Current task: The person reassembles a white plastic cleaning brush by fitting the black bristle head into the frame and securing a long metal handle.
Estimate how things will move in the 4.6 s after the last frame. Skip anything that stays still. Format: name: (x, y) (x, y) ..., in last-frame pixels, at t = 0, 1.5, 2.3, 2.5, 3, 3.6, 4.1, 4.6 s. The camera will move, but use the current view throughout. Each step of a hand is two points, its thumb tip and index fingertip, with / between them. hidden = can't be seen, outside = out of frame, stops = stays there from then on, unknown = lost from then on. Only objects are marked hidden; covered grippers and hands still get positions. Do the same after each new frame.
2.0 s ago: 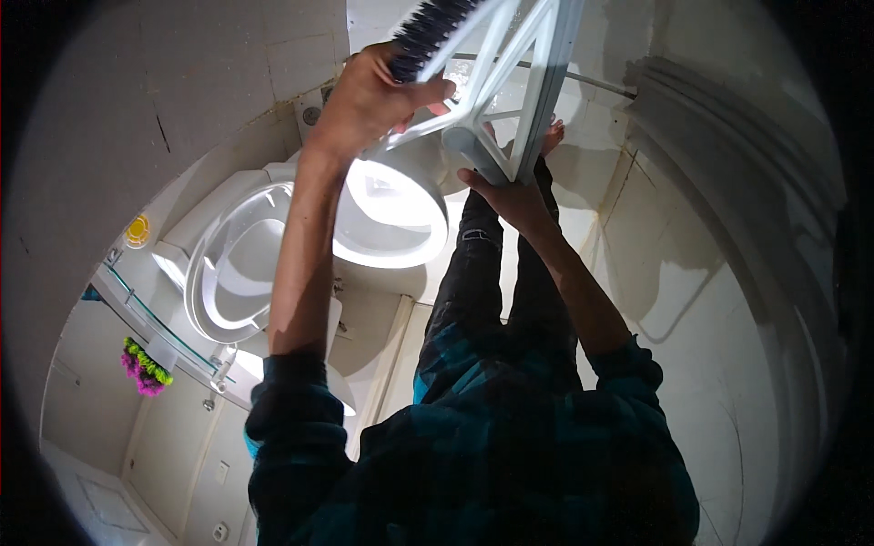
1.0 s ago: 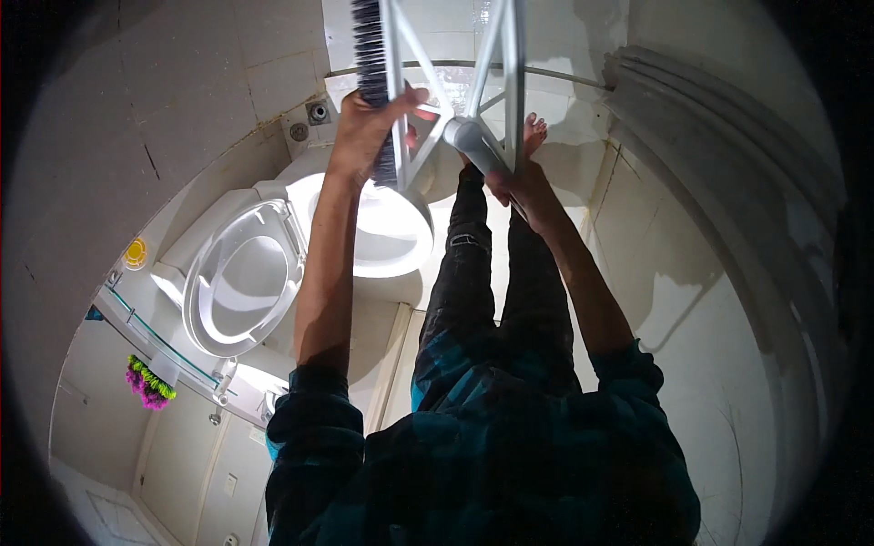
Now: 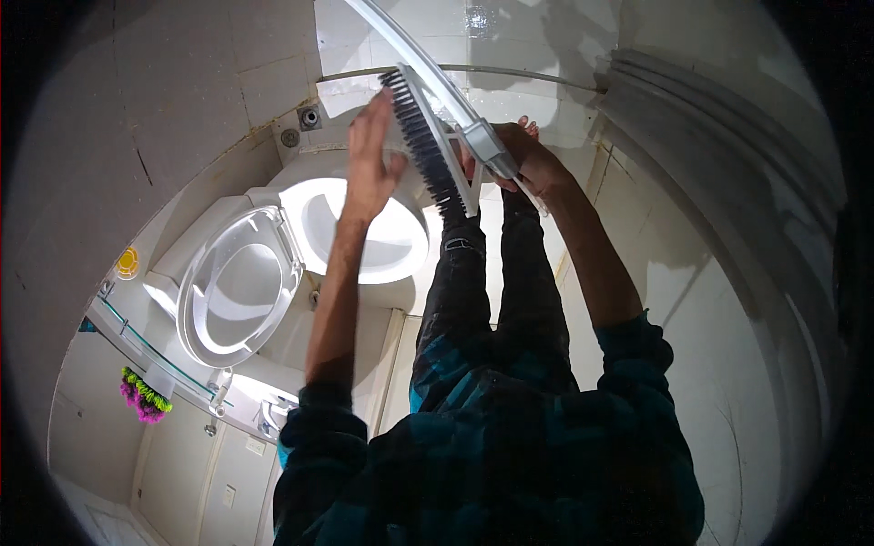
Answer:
white brush head with black bristles: (432, 142) (370, 90) (354, 87) (352, 86) (332, 81) (360, 99) (354, 138) (446, 153)
white squeegee frame with long metal handle: (437, 85) (428, 232) (480, 79) (481, 70) (465, 70) (461, 82) (487, 84) (558, 72)
left hand: (418, 145)/(406, 102) (404, 120)/(388, 84) (373, 120)/(371, 93) (369, 122)/(362, 95) (372, 88)/(361, 67) (384, 128)/(369, 104) (394, 147)/(383, 132) (475, 191)/(473, 166)
right hand: (478, 126)/(462, 147) (440, 177)/(444, 138) (435, 163)/(443, 167) (434, 150)/(444, 162) (427, 149)/(426, 159) (457, 137)/(447, 140) (483, 132)/(480, 136) (512, 124)/(506, 122)

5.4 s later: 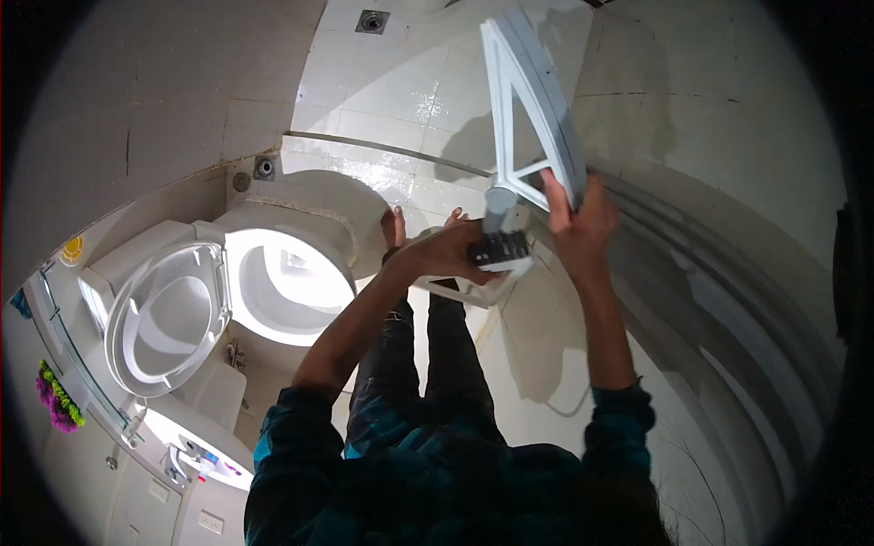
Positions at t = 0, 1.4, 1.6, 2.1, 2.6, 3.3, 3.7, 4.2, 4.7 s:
white brush head with black bristles: (492, 262) (499, 287) (508, 292) (508, 294) (541, 318) (549, 310) (495, 294) (444, 199) (455, 201)
white squeegee frame with long metal handle: (533, 123) (487, 162) (493, 163) (491, 166) (516, 159) (573, 182) (554, 181) (533, 173) (524, 170)
left hand: (490, 281)/(499, 252) (504, 309)/(500, 294) (507, 312)/(507, 295) (507, 316)/(506, 299) (534, 338)/(524, 322) (541, 327)/(529, 307) (487, 311)/(480, 288) (464, 191)/(459, 198) (474, 168)/(464, 188)
right hand: (541, 178)/(561, 170) (507, 162)/(516, 159) (506, 166)/(518, 162) (492, 175)/(506, 169) (544, 189)/(549, 178) (580, 201)/(557, 201) (559, 201)/(537, 200) (538, 184)/(519, 191) (524, 180)/(506, 182)

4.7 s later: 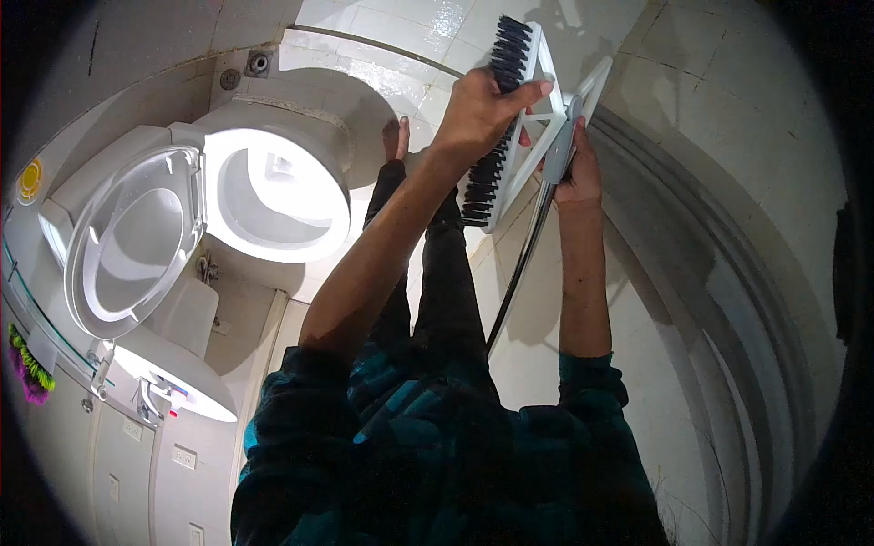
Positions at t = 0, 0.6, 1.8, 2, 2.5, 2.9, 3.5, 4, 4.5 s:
white brush head with black bristles: (516, 123) (491, 121) (491, 130) (489, 134) (482, 134) (484, 150) (503, 135) (514, 141) (504, 142)
white squeegee frame with long metal handle: (580, 109) (604, 116) (599, 132) (600, 133) (586, 134) (583, 129) (597, 139) (608, 148) (603, 147)
left hand: (554, 92)/(527, 111) (534, 88)/(516, 105) (522, 91)/(507, 116) (518, 91)/(508, 115) (515, 100)/(494, 122) (517, 112)/(499, 136) (538, 103)/(509, 122) (549, 108)/(524, 121) (542, 103)/(520, 124)
right hand: (577, 119)/(556, 116) (581, 133)/(575, 133) (548, 159)/(549, 157) (551, 162)/(551, 163) (554, 169)/(542, 170) (559, 166)/(547, 167) (559, 171)/(550, 181) (571, 177)/(559, 184) (568, 176)/(557, 180)

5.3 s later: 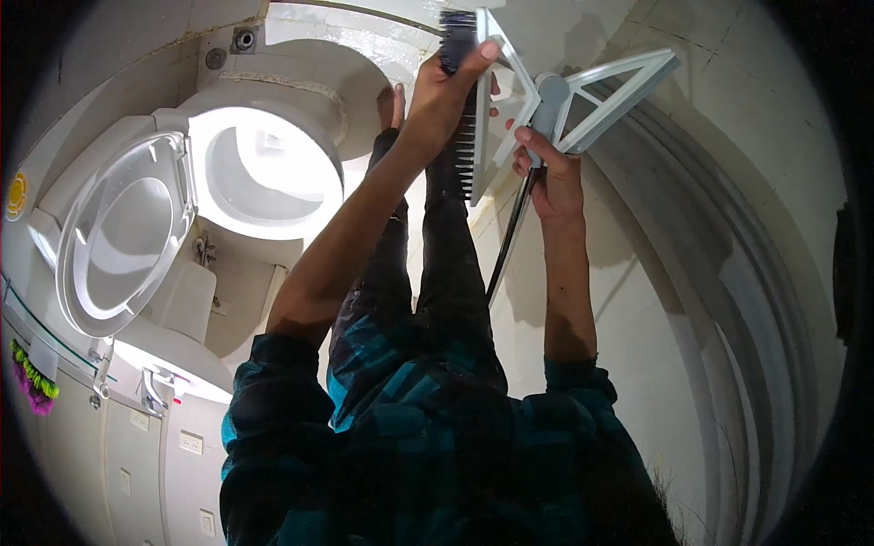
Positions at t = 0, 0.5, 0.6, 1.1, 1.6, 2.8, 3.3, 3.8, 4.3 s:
white brush head with black bristles: (481, 106) (446, 135) (427, 137) (462, 71) (449, 35) (462, 58) (500, 53) (468, 63) (290, 43)
white squeegee frame with long metal handle: (606, 98) (610, 94) (613, 104) (637, 67) (602, 75) (624, 85) (653, 99) (625, 94) (637, 126)
left hand: (498, 51)/(494, 68) (479, 83)/(481, 91) (459, 106)/(468, 104) (398, 74)/(479, 62) (480, 3)/(468, 3) (495, 54)/(473, 54) (530, 59)/(503, 58) (499, 68)/(481, 71) (326, 32)/(320, 40)
right hand: (521, 134)/(525, 117) (515, 137)/(519, 114) (508, 146)/(514, 113) (526, 86)/(534, 70) (542, 124)/(518, 107) (572, 108)/(546, 97) (599, 116)/(569, 103) (567, 114)/(541, 105) (553, 142)/(554, 113)

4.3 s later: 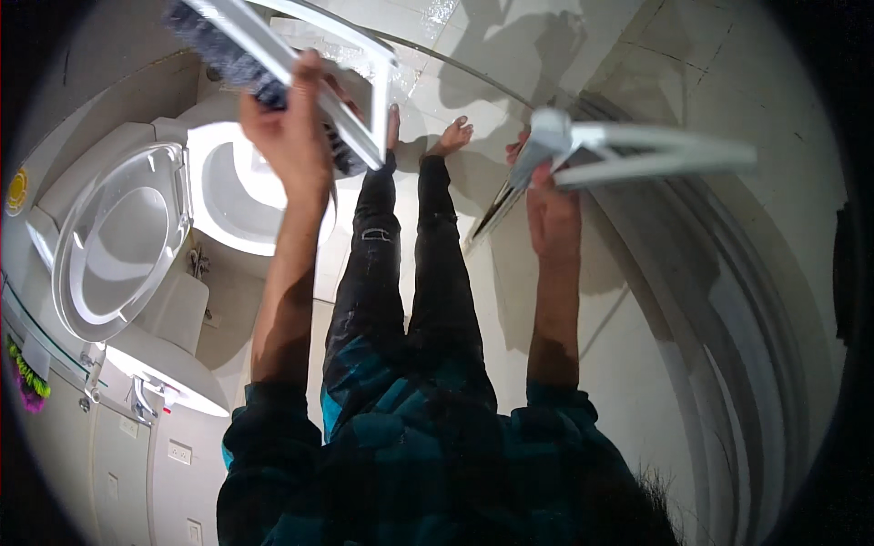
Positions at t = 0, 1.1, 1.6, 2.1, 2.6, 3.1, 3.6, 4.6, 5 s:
white brush head with black bristles: (287, 68) outside outside outside outside outside (432, 41) (503, 78) (610, 104)
white squeegee frame with long metal handle: (621, 150) (509, 90) (517, 90) (504, 77) (525, 82) (488, 37) (465, 63) (466, 76) (545, 71)
left hand: (322, 59)/(316, 66) (336, 30)/(322, 17) (373, 33)/(346, 8) (384, 54)/(358, 22) (417, 20)/outside outside (453, 48)/(436, 22) (480, 54)/(432, 24) (536, 98)/(540, 117)
right hand: (539, 168)/(541, 138) (398, 168)/(408, 151) (408, 161)/(412, 160) (419, 154)/(424, 153) (429, 129)/(435, 116) (444, 87)/(466, 88) (431, 105)/(473, 89) (507, 103)/(502, 98) (615, 123)/(596, 109)

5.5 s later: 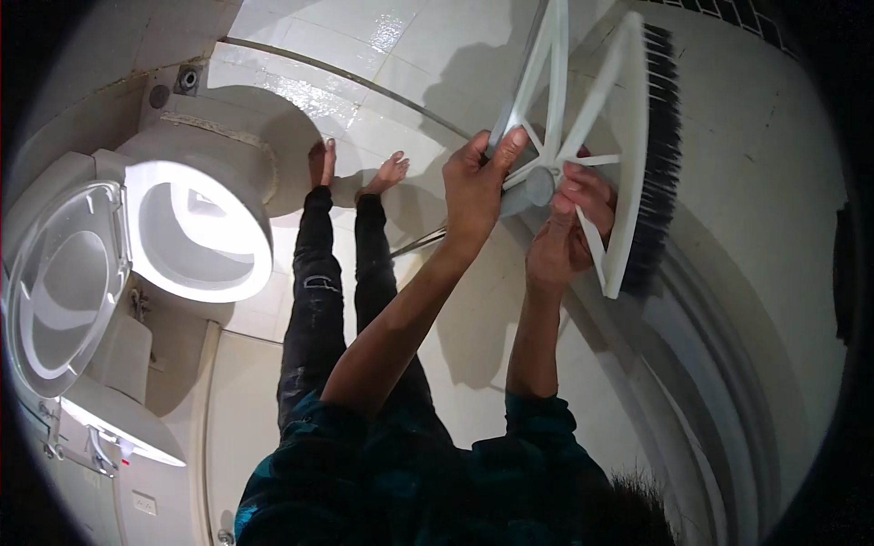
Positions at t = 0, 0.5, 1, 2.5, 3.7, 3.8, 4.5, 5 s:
white brush head with black bristles: (635, 157) (735, 191) (781, 209) (682, 90) (662, 110) (659, 92) (509, 78) (525, 86)
white squeegee frame with long metal handle: (535, 102) (644, 109) (675, 97) (505, 70) (525, 46) (513, 38) (420, 62) (397, 124)
left hand: (516, 132)/(514, 158) (623, 135)/(582, 171) (651, 126)/(612, 160) (531, 58)/(501, 109) (522, 63)/(484, 103) (536, 62)/(504, 102) (444, 71)/(426, 112) (396, 92)/(415, 126)
right hand: (558, 198)/(570, 183) (651, 241)/(713, 186) (693, 210)/(709, 195) (618, 140)/(628, 135) (622, 167)/(576, 150) (623, 166)/(585, 153) (502, 132)/(485, 116) (510, 155)/(506, 143)

